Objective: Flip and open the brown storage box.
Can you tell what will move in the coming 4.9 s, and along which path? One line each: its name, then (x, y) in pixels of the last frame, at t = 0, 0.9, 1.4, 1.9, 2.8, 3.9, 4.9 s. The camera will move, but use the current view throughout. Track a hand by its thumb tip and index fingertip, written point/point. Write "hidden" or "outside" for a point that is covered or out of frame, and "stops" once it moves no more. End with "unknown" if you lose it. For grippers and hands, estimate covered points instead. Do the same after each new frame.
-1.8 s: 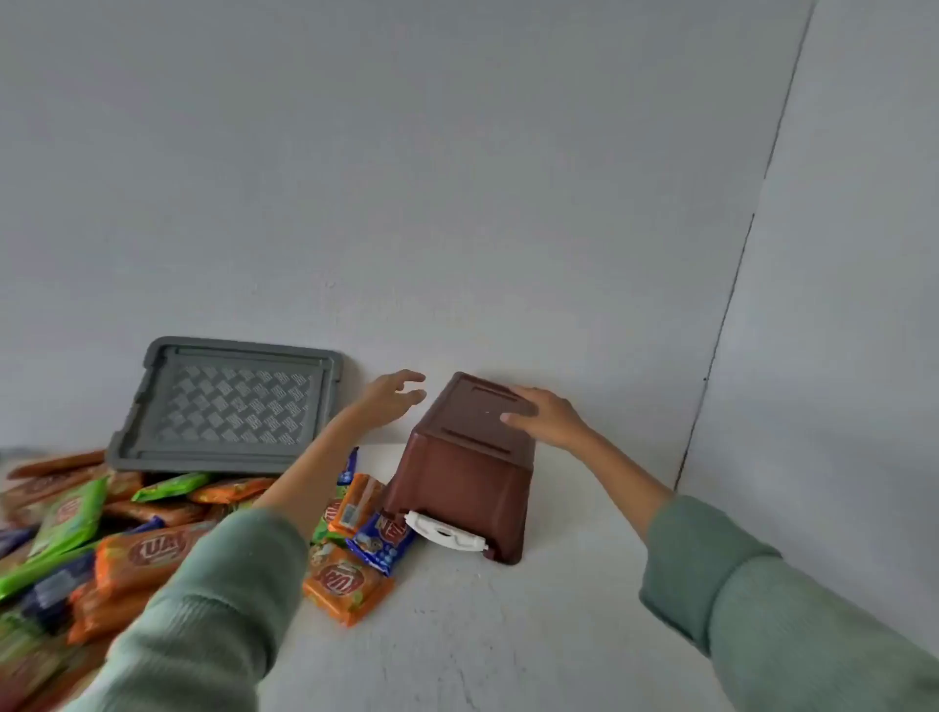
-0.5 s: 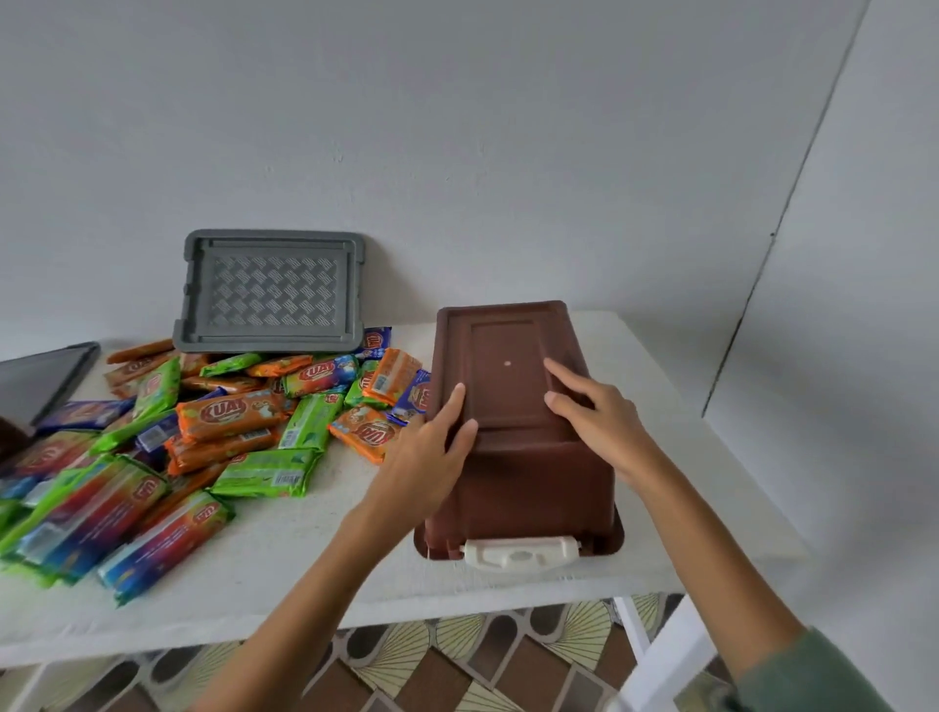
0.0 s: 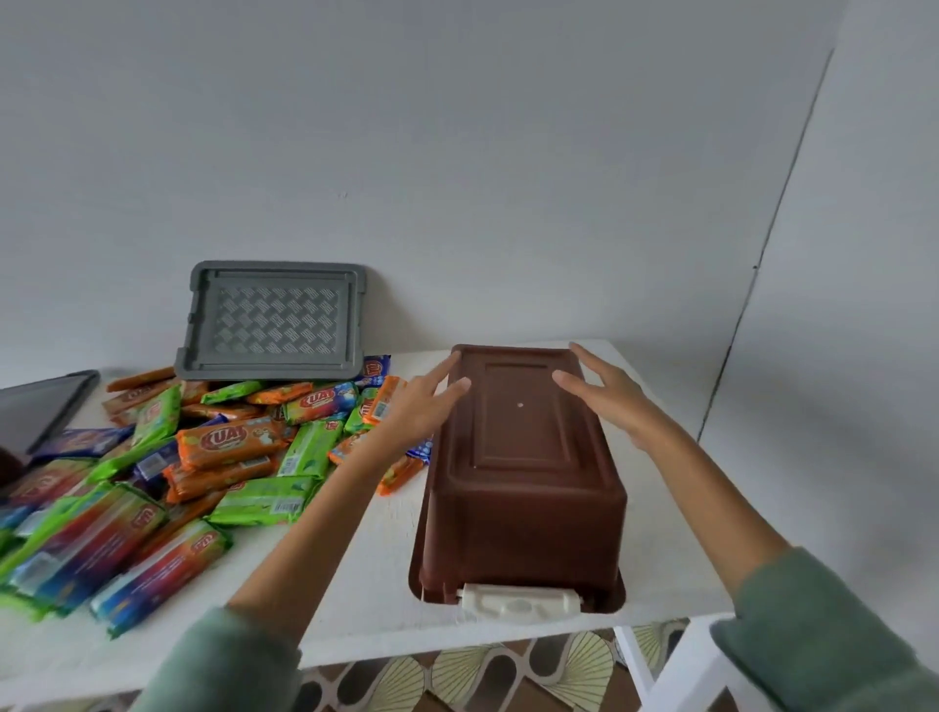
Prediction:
brown storage box: (521, 477) (528, 390) (527, 412) (533, 347) (515, 445) (514, 457) (492, 496)
left hand: (468, 374)/(459, 346) (486, 317)/(432, 252) (465, 260)/(439, 225) (449, 229)/(421, 192) (379, 376)/(363, 345) (361, 407)/(370, 374) (379, 440)/(349, 378)
right hand: (551, 368)/(567, 337) (558, 300)/(603, 229) (639, 257)/(647, 218) (602, 226)/(662, 140) (395, 521)/(399, 436) (587, 379)/(590, 351) (583, 411)/(590, 379)

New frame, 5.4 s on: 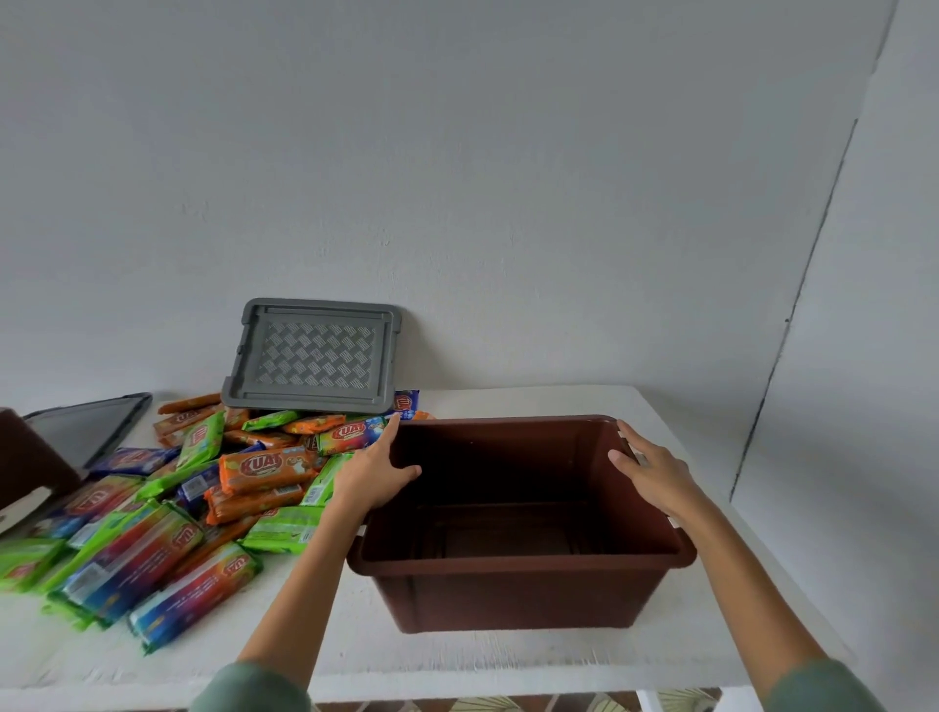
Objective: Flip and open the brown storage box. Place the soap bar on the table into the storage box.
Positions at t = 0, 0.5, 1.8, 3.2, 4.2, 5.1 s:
brown storage box: (518, 521) (526, 544) stops
rainbow-wrapped soap bar: (135, 561) (135, 561) (127, 545) (461, 493) (469, 522) (469, 526)
orange-wrapped soap bar: (268, 468) (268, 468) (269, 470) (562, 487) (541, 518) (559, 523)
left hand: (419, 462)/(396, 402) (328, 420)/(310, 395) (184, 532)/(141, 484) (492, 509)/(520, 466) (489, 523)/(496, 490) (416, 375)/(423, 371)
right hand: (608, 448)/(618, 418) (478, 396)/(487, 353) (271, 492)/(244, 449) (545, 509)/(531, 454) (541, 499)/(532, 485) (456, 395)/(447, 381)

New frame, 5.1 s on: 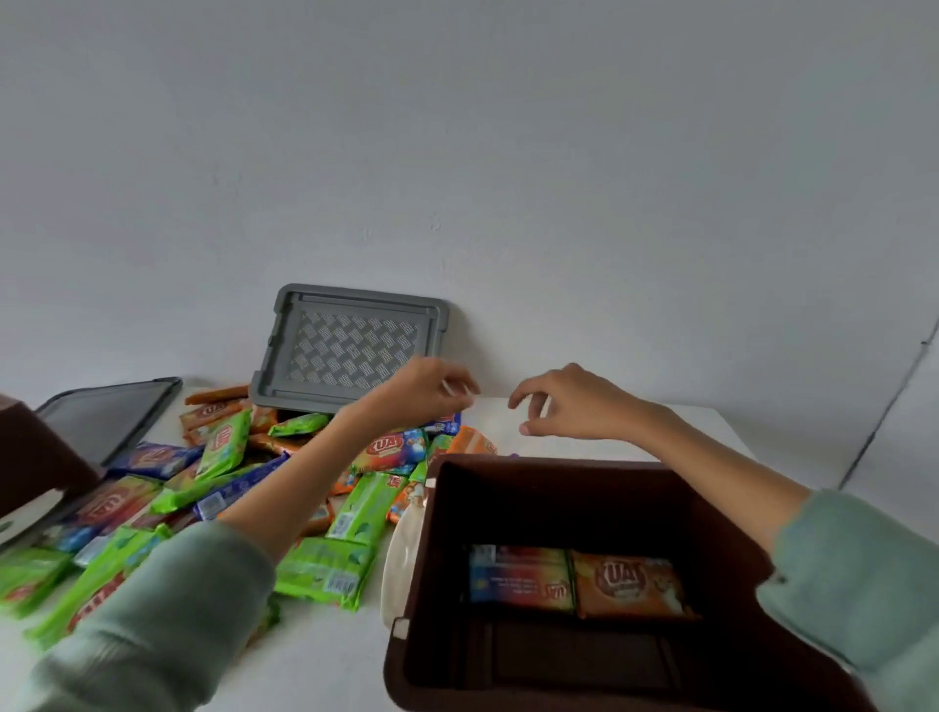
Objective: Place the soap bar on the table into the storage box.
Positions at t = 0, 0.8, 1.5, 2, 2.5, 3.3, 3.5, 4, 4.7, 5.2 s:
rainbow-wrapped soap bar: (390, 449) (390, 448) (393, 440) (486, 391) (525, 560) (540, 568) (533, 573) (522, 566) stops
orange-wrapped soap bar: (469, 445) (462, 471) (469, 446) (587, 413) (621, 560) (613, 576) (616, 580) (638, 571) stops
green-wrapped soap bar: (434, 455) (434, 455) (434, 455) (434, 455) (434, 455) (434, 455) (434, 455) (434, 455) (449, 469) (469, 460)
left hand: (470, 399)/(478, 393) (416, 465)/(415, 422) (421, 447)/(413, 413) (523, 418)/(524, 362) (552, 587)/(558, 527) (554, 588)/(568, 528) (540, 590)/(571, 529) (503, 389)/(510, 387) (480, 466)/(453, 417) (493, 469)/(492, 426)
right hand: (519, 429)/(507, 407) (474, 477)/(430, 444) (480, 453)/(444, 419) (567, 433)/(541, 367) (635, 580)/(584, 497) (606, 567)/(599, 537) (603, 572)/(592, 534) (561, 424)/(540, 398) (516, 483)/(480, 461) (548, 469)/(506, 445)

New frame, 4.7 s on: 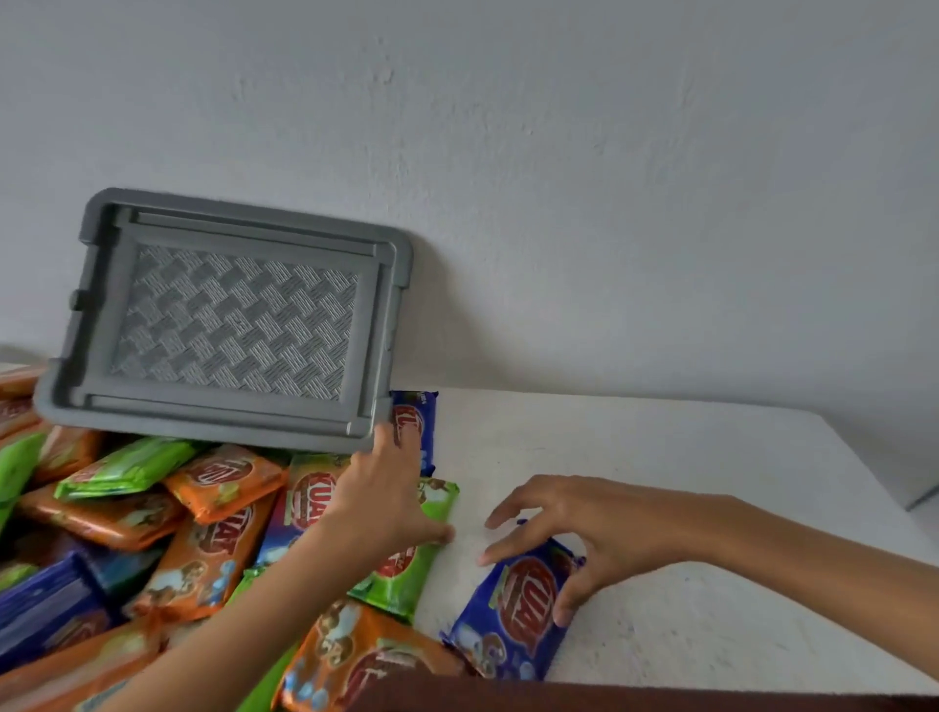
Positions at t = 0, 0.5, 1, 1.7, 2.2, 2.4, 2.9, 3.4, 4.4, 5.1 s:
green-wrapped soap bar: (408, 546) (443, 543) (460, 520) (633, 563) outside outside outside outside stops
blue-wrapped soap bar: (514, 609) (556, 543) (569, 537) (925, 569) outside outside outside outside stops
orange-wrapped soap bar: (73, 671) (73, 671) (73, 671) (73, 671) (73, 671) (73, 671) (73, 671) (73, 671) outside outside
left hand: (463, 532)/(419, 435) (486, 550)/(486, 462) (495, 536)/(485, 449) (685, 568)/(694, 417) outside outside outside (19, 630)/(77, 547) outside outside/(665, 692)
right hand: (532, 598)/(465, 544) (584, 550)/(509, 496) (586, 555)/(509, 500) (845, 622)/(733, 418) outside outside outside (238, 692)/(190, 508) outside outside/(610, 612)

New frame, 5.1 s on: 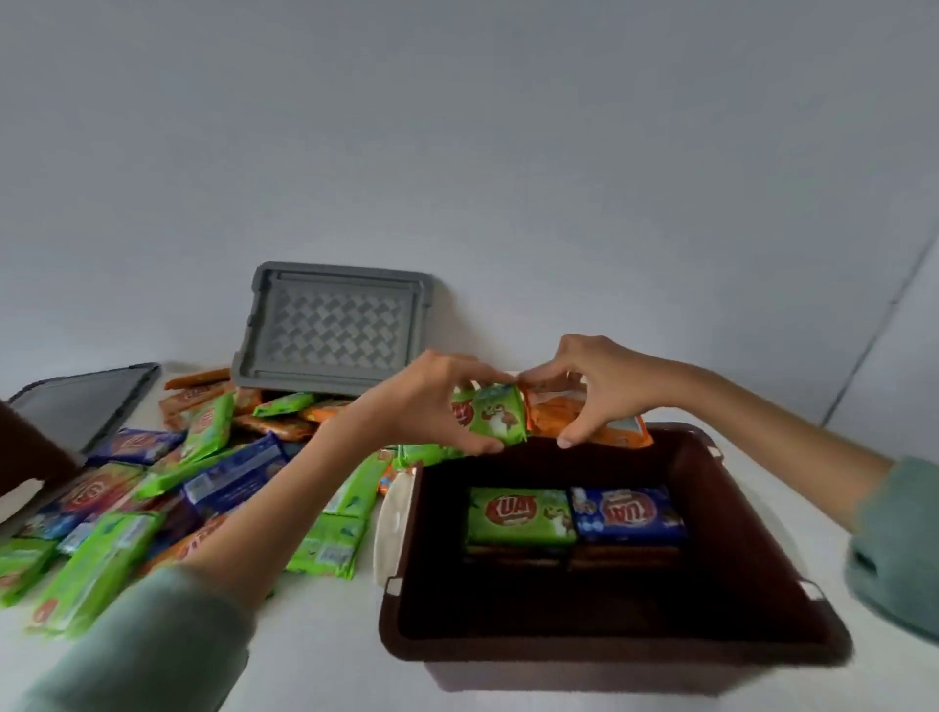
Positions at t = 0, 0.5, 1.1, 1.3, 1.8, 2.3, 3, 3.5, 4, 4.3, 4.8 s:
green-wrapped soap bar: (467, 423) (529, 515) (518, 516) stops
orange-wrapped soap bar: (584, 417) (620, 509) (638, 518) stops
green-wrapped soap bar: (95, 570) (95, 570) (95, 570) (95, 570) (95, 570) (104, 561) (306, 392) (531, 473) (528, 493) (525, 493) (519, 492)
blue-wrapped soap bar: (235, 474) (235, 474) (235, 474) (235, 474) (235, 474) (226, 486) (419, 367) (638, 477) (629, 493) (630, 496) (637, 492)
left hand: (501, 444)/(515, 377) (562, 527)/(579, 474) (524, 447)/(526, 422) (370, 383)/(378, 368) (157, 509)/(126, 470) (154, 537)/(107, 500) (353, 404)/(346, 344) (567, 505)/(586, 443) (571, 512)/(587, 460) (558, 515)/(579, 465) (569, 490)/(577, 453)
right hand: (549, 439)/(506, 372) (605, 533)/(565, 453) (546, 461)/(534, 414) (437, 402)/(419, 360) (244, 481)/(191, 442) (295, 487)/(204, 467) (428, 404)/(380, 340) (654, 514)/(588, 441) (635, 517)/(587, 451) (609, 513)/(558, 452) (585, 499)/(560, 445)

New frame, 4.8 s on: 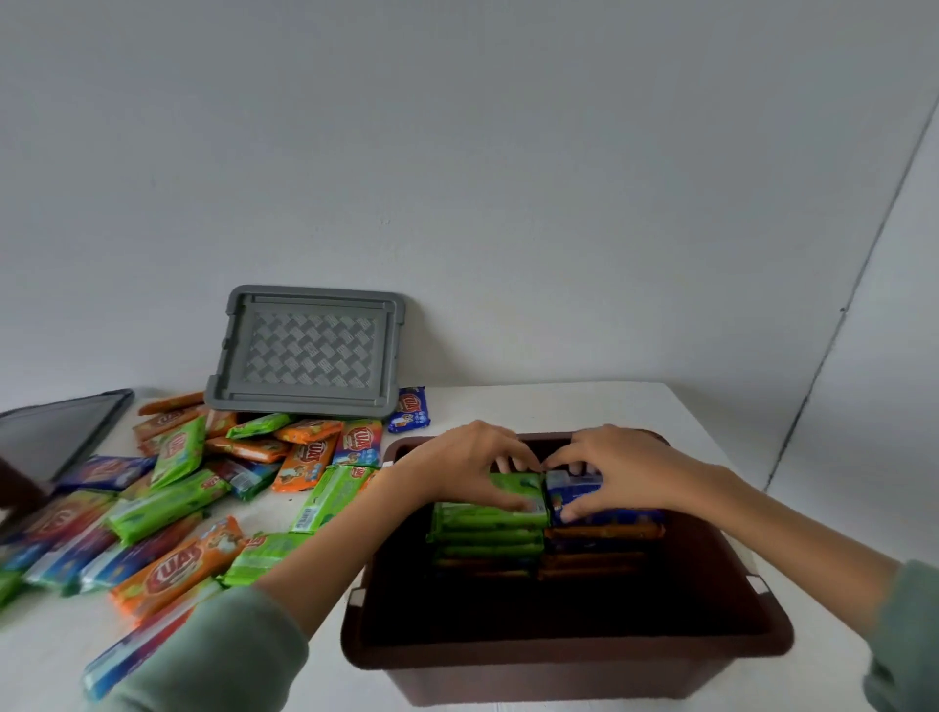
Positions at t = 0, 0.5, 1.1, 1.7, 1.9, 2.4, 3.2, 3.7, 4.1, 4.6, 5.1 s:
orange-wrapped soap bar: (178, 568) (178, 568) (179, 562) (183, 464) (289, 396) (510, 531) (508, 618) (505, 610) (470, 546) hidden hidden
green-wrapped soap bar: (267, 556) (267, 556) (281, 568) (255, 463) (386, 402) (621, 556) (591, 625) (587, 609) (554, 529) hidden hidden
left hand: (534, 499)/(543, 463) (268, 465)/(280, 445) (229, 557)/(220, 509) (230, 461)/(214, 421) (331, 404)/(320, 357) (535, 593)/(548, 519) (520, 601)/(514, 616) (517, 596)/(514, 608) (453, 437)/(455, 430) (283, 410)/(261, 402) (287, 423)/(263, 401)
right hand: (550, 507)/(527, 456) (315, 478)/(288, 440) (265, 606)/(216, 533) (253, 494)/(225, 412) (377, 431)/(336, 346) (617, 611)/(540, 498) (577, 600)/(580, 624) (571, 585)/(576, 611) (460, 460)/(432, 432) (290, 421)/(296, 397) (304, 457)/(313, 436)

